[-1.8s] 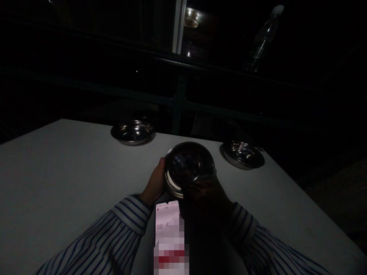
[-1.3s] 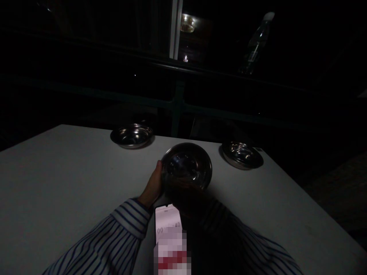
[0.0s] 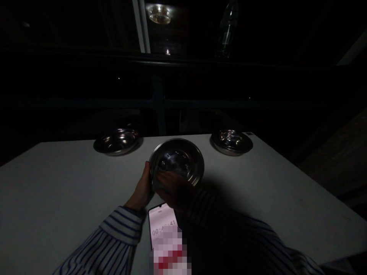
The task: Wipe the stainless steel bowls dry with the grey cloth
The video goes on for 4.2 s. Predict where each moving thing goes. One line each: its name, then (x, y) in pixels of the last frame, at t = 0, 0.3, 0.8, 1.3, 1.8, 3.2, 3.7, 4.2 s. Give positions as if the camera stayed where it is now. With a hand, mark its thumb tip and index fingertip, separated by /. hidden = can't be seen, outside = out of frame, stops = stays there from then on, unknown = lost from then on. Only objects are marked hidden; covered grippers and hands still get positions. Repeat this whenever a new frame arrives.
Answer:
grey cloth: (165, 180) (192, 176) (192, 181) (196, 176) (178, 187) (173, 189) (170, 188) (171, 185)
right hand: (156, 191)/(153, 178) (184, 196)/(175, 189) (185, 190)/(173, 184) (188, 196)/(183, 191) (172, 196)/(171, 193) (170, 199)/(164, 194) (166, 199)/(163, 194) (167, 196)/(161, 184)

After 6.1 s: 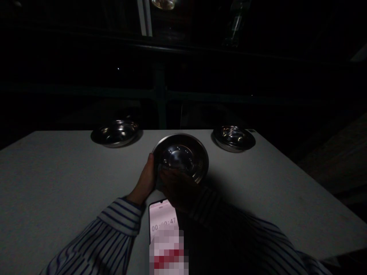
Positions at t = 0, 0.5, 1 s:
grey cloth: (166, 175) (194, 173) (193, 176)
right hand: (161, 189)/(158, 175) (186, 191)/(178, 182) (183, 186)/(175, 181)

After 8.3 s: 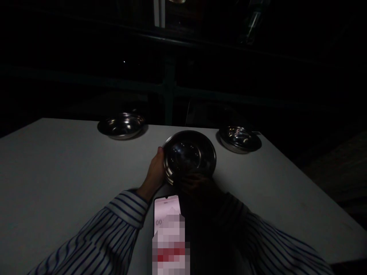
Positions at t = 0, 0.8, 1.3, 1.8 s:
grey cloth: (189, 180) (181, 179) (200, 172) (181, 180)
right hand: (184, 188)/(173, 182) (175, 190)/(165, 180) (193, 186)/(185, 182) (180, 187)/(167, 180)

